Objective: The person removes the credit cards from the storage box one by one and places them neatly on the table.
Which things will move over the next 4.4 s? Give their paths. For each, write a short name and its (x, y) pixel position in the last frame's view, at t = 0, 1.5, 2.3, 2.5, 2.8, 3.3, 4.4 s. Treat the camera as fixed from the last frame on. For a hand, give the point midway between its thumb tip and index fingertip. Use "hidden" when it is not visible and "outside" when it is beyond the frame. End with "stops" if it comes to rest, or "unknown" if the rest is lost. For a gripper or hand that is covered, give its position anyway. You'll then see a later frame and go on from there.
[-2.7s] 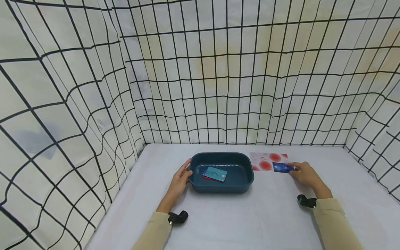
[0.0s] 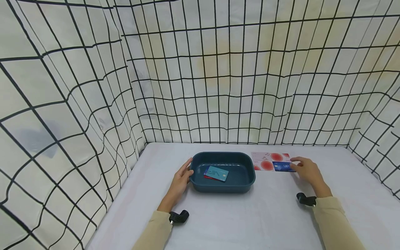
right hand: (283, 163) (237, 158) (215, 167) (212, 167) (212, 168) (212, 172) (214, 174)

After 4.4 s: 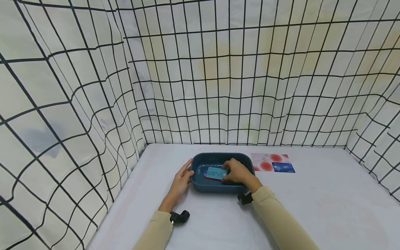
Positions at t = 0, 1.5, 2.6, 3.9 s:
light teal credit card: (217, 173) (216, 168) (215, 163) (242, 166)
right hand: (214, 174) (213, 166) (213, 162) (240, 165)

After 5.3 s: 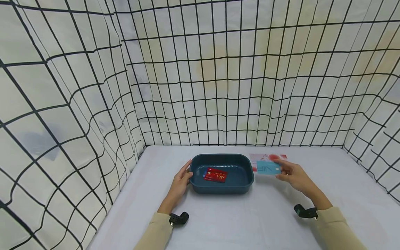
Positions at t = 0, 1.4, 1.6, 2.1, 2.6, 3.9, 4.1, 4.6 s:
light teal credit card: (269, 167) (266, 177) stops
right hand: (266, 167) (261, 176) stops

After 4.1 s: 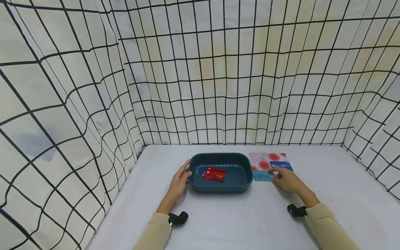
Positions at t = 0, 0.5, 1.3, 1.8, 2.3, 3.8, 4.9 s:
right hand: (261, 176) (261, 176) (256, 164) (233, 162) (211, 166) (211, 175) (211, 174)

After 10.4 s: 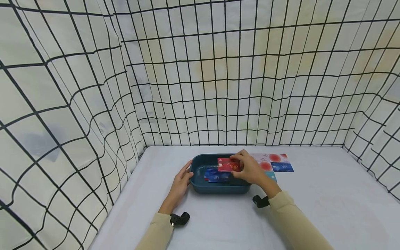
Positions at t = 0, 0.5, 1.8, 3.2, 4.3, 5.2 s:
red VIP credit card: (229, 165) (238, 166) (259, 164) (284, 172) (287, 177) (287, 177)
right hand: (223, 165) (231, 166) (253, 165) (277, 172) (281, 178) (281, 177)

